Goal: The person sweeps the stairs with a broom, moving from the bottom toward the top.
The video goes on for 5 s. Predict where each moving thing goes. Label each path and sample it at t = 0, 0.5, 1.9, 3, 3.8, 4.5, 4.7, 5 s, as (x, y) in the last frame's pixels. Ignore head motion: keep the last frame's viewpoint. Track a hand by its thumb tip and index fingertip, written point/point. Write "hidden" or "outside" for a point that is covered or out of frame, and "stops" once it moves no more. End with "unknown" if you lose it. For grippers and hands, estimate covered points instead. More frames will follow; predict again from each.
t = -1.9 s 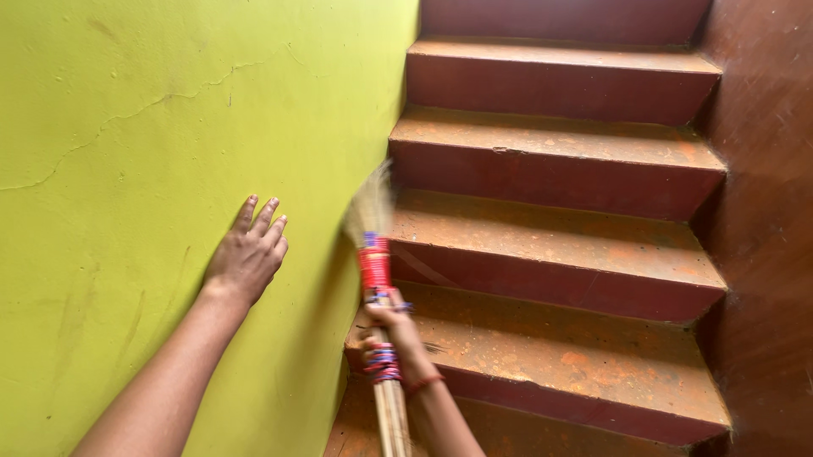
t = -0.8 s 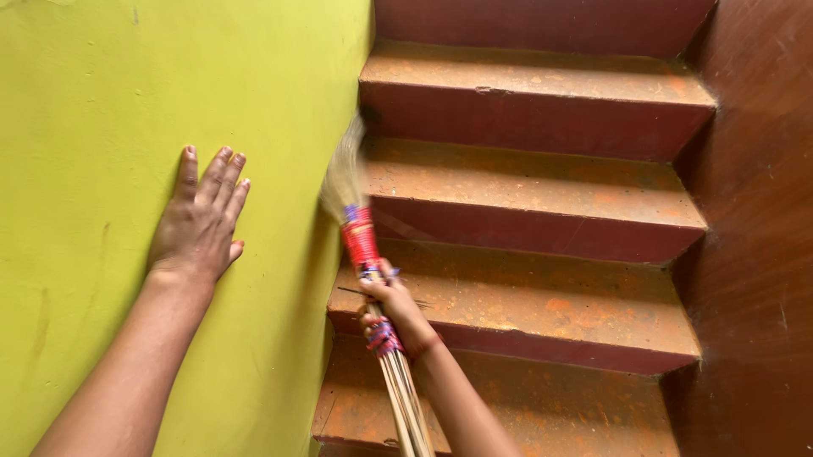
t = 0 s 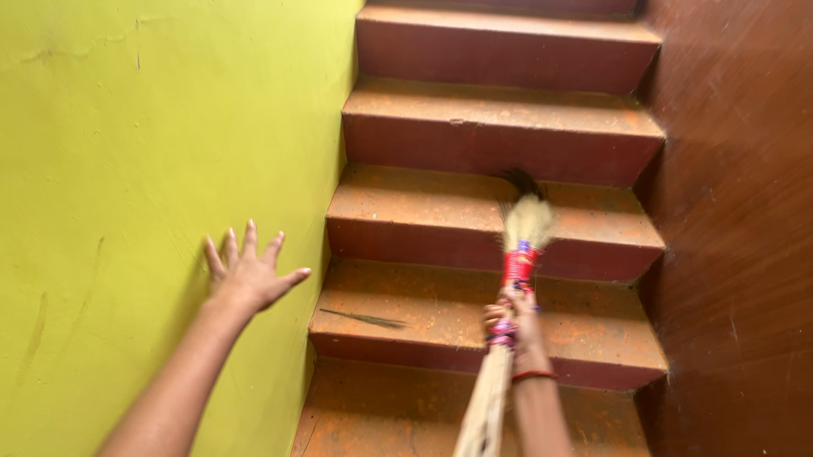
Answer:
grass broom with red binding: (518, 268) (407, 270) (525, 276) (483, 280) (549, 285) (518, 257) (529, 256) (559, 244)
left hand: (314, 269)/(283, 230) (318, 255)/(290, 250) (514, 340)/(513, 353) (483, 340)/(502, 373) (516, 385)/(526, 426) (480, 377)/(491, 407) (501, 361)/(512, 396) (523, 329)/(530, 369)
right hand: (506, 289)/(511, 288) (414, 304)/(417, 301) (505, 304)/(517, 297) (508, 348)/(496, 333) (573, 297)/(579, 301) (546, 232)/(542, 236) (539, 236)/(540, 246) (560, 236)/(554, 245)

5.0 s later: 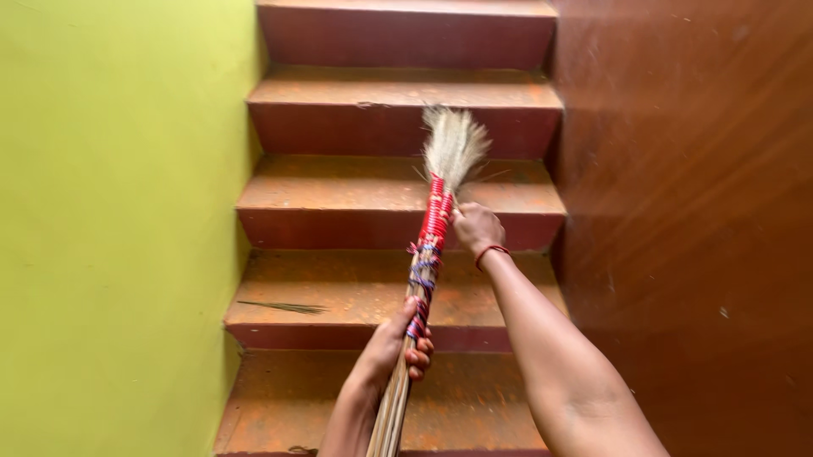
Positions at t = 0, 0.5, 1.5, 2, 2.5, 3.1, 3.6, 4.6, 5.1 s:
grass broom with red binding: (437, 216) (407, 248) (407, 209) (409, 229) (395, 273) (383, 253) (348, 241) (423, 249) (267, 295)
left hand: (409, 297)/(421, 334) (393, 309)/(407, 334) (407, 274)/(380, 255) (407, 284)/(401, 284) (384, 327)/(378, 329) (389, 269)/(390, 287) (340, 267)/(360, 284) (407, 322)/(422, 356) (288, 361)/(311, 380)
right hand: (457, 211)/(455, 221) (486, 189)/(513, 148) (385, 230)/(389, 235) (406, 183)/(430, 190) (418, 249)/(383, 249) (387, 269)/(365, 286) (350, 291)/(348, 301) (404, 304)/(423, 296) (273, 344)/(298, 299)

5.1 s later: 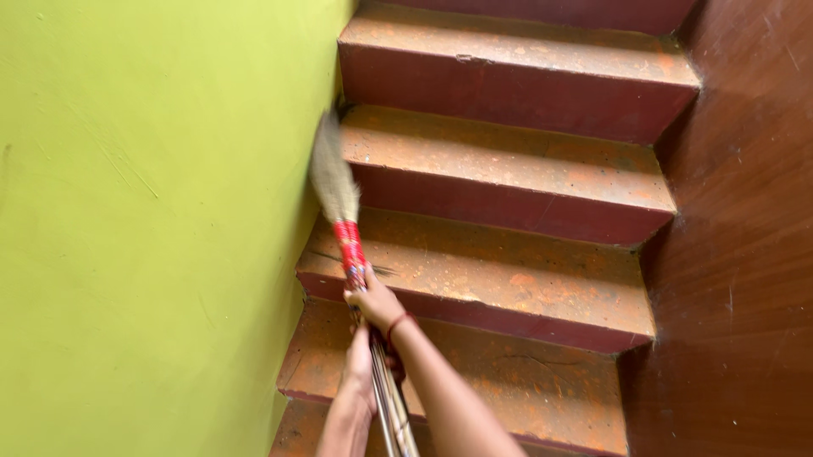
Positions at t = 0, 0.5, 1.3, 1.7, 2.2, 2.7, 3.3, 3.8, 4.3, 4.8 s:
grass broom with red binding: (349, 246) (400, 244) (523, 263) (615, 270) (548, 249) (668, 284) (645, 285) (619, 275) (547, 262) (555, 245)
left hand: (364, 316)/(385, 340) (402, 310)/(420, 341) (515, 324)/(520, 363) (546, 356)/(542, 399) (538, 315)/(551, 351) (640, 354)/(636, 391) (639, 364)/(648, 407) (612, 353)/(627, 396) (555, 347)/(580, 384) (555, 316)/(558, 345)
right hand: (346, 295)/(374, 254) (393, 291)/(412, 263) (507, 298)/(510, 286) (561, 323)/(598, 304) (528, 288)/(539, 272) (635, 318)/(637, 308) (624, 330)/(626, 321) (600, 321)/(602, 318) (539, 319)/(543, 311) (542, 293)/(544, 283)

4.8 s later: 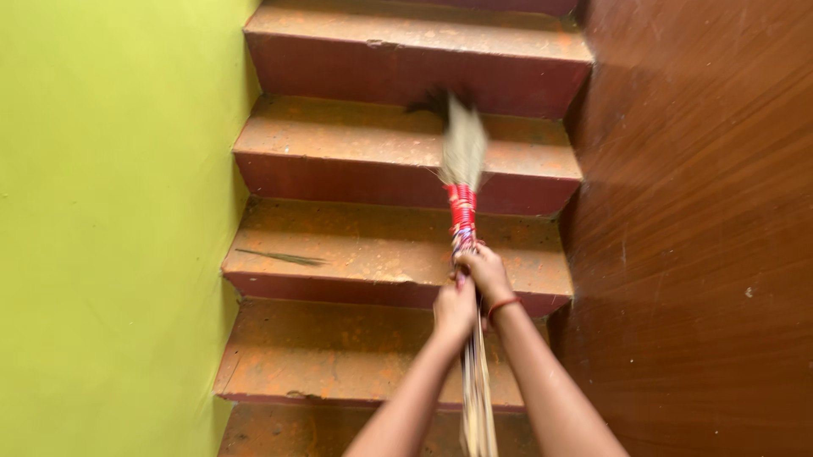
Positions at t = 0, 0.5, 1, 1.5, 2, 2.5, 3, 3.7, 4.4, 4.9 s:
grass broom with red binding: (462, 209) (390, 201) (385, 217) (338, 235) (330, 200) (326, 190) (460, 206) (515, 217) (339, 207) (311, 205)
left hand: (468, 276)/(475, 303) (378, 270)/(389, 285) (279, 261)/(308, 272) (349, 266)/(368, 285) (333, 262)/(364, 268) (313, 276)/(343, 308) (424, 265)/(425, 301) (502, 267)/(500, 289) (357, 270)/(382, 288) (318, 274)/(338, 299)
right hand: (454, 256)/(457, 247) (369, 251)/(371, 254) (378, 270)/(392, 270) (360, 291)/(363, 277) (332, 253)/(346, 226) (315, 260)/(346, 221) (429, 253)/(459, 233) (496, 242)/(507, 242) (343, 244)/(353, 221) (303, 249)/(308, 237)

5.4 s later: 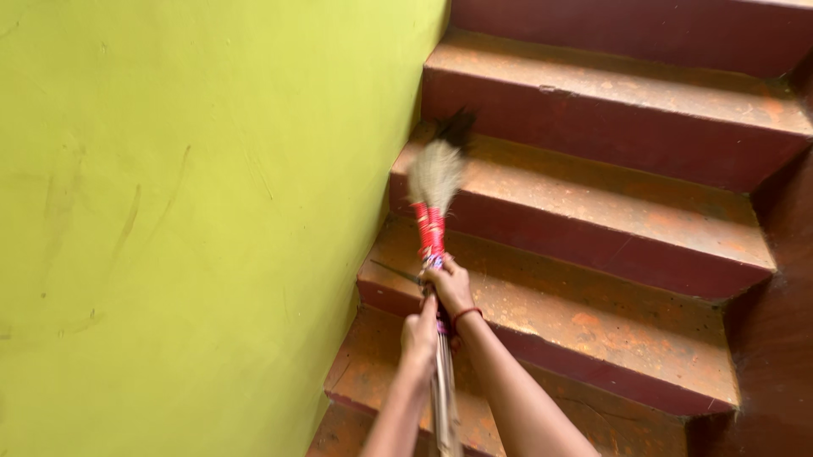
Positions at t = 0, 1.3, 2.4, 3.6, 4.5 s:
grass broom with red binding: (431, 231) (401, 229) (441, 235) (419, 235) (604, 272)
left hand: (429, 295)/(446, 320) (402, 323)/(424, 345) (439, 292)/(458, 321) (422, 288)/(439, 313) (549, 310)/(538, 340)
right hand: (424, 272)/(426, 263) (398, 293)/(419, 259) (434, 285)/(451, 253) (411, 278)/(414, 266) (558, 297)/(592, 297)

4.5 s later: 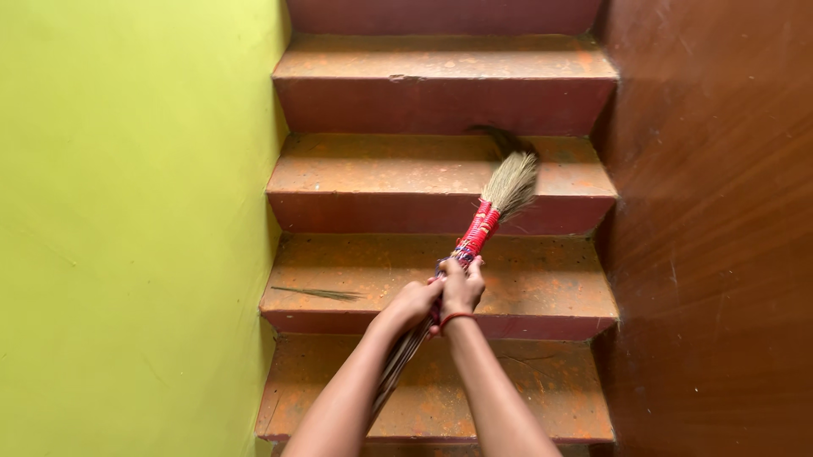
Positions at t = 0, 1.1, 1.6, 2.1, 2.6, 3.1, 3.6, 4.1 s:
grass broom with red binding: (479, 230) (467, 240) (521, 257) (577, 232) (587, 281) (587, 278) (449, 257) (420, 238)
left hand: (442, 278)/(439, 309) (456, 302)/(466, 332) (490, 314)/(493, 347) (529, 317)/(539, 355) (582, 352)/(591, 392) (585, 337)/(588, 369) (457, 324)/(479, 355) (427, 295)/(451, 327)
right hand: (445, 264)/(480, 254) (453, 290)/(474, 263) (491, 298)/(504, 281) (534, 292)/(550, 275) (572, 334)/(579, 308) (570, 320)/(573, 303) (449, 314)/(449, 290) (419, 280)/(420, 269)

